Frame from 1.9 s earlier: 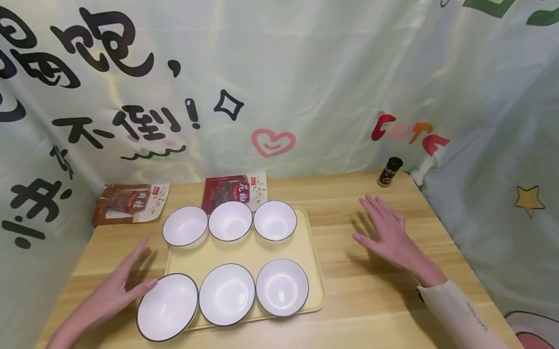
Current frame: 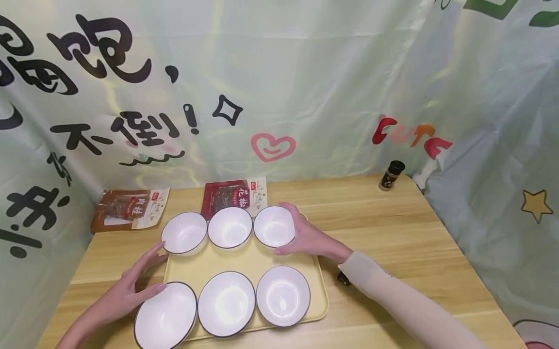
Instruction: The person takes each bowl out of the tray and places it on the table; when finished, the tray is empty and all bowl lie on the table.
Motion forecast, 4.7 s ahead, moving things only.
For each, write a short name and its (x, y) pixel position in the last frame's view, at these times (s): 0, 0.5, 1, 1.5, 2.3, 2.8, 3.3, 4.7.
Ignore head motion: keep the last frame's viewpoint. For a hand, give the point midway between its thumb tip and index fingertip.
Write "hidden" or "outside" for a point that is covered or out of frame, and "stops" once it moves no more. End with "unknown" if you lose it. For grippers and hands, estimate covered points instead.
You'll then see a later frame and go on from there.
white bowl with dark rim: (274, 228) (274, 228) (279, 224) (290, 216) (323, 209) (334, 214) (331, 216) (329, 217)
right hand: (282, 228) (281, 228) (285, 225) (298, 217) (330, 210) (341, 214) (338, 217) (340, 210)

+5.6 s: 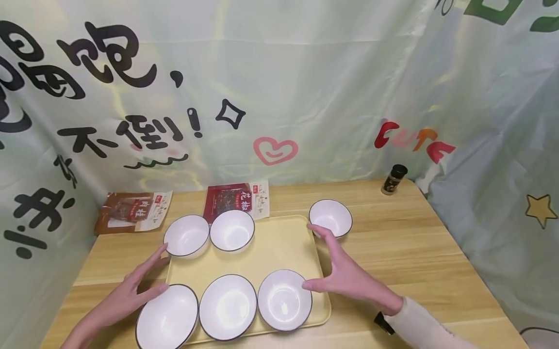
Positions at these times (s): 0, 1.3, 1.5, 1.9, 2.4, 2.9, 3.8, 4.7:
white bowl with dark rim: (285, 301) (285, 300) (285, 300) (285, 298) (289, 281) (297, 261) (320, 235) (358, 204)
right hand: (309, 255) (290, 303) (290, 303) (289, 301) (294, 283) (302, 264) (324, 236) (366, 203)

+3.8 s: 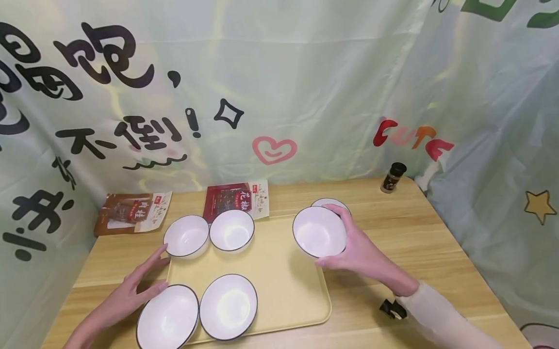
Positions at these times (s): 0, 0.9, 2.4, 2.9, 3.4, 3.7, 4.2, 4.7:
white bowl with dark rim: (320, 234) (357, 202) (376, 210) (373, 213) stops
right hand: (324, 235) (365, 202) (384, 208) (381, 212) (381, 213) (379, 213) (379, 214) (386, 206)

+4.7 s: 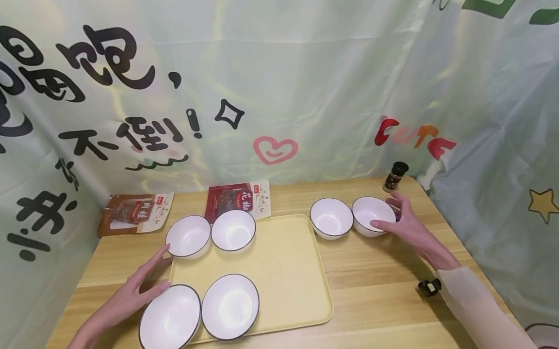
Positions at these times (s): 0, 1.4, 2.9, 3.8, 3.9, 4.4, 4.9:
right hand: (388, 206) (326, 193) (244, 228) (240, 230) stops

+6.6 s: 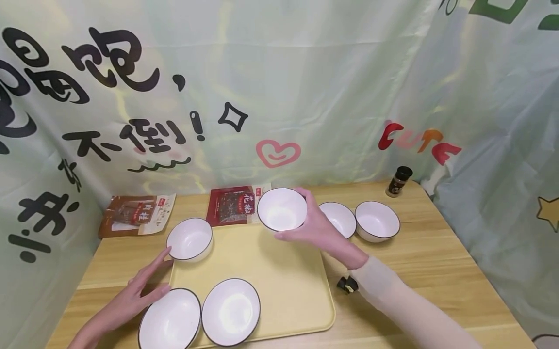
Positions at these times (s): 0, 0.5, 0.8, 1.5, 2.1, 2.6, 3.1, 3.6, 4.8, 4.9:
white bowl with dark rim: (282, 210) (305, 203) (320, 202) (356, 197) (387, 196) (410, 199) (425, 205) (426, 213) (422, 220) (422, 220)
right hand: (289, 211) (313, 204) (327, 203) (364, 197) (397, 194) (419, 199) (434, 204) (437, 212) (432, 219) (432, 219)

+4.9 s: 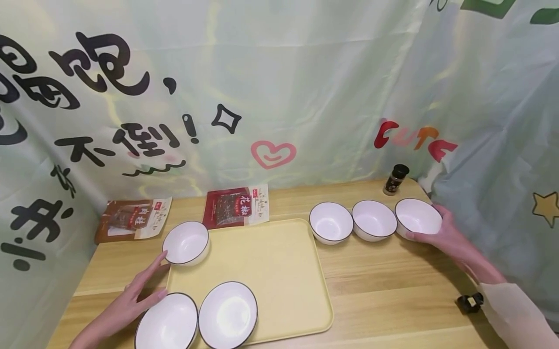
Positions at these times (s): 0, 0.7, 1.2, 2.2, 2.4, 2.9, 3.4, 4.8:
right hand: (430, 217) (437, 202) (410, 192) (311, 221) (296, 231) (260, 264) (231, 302) (233, 316)

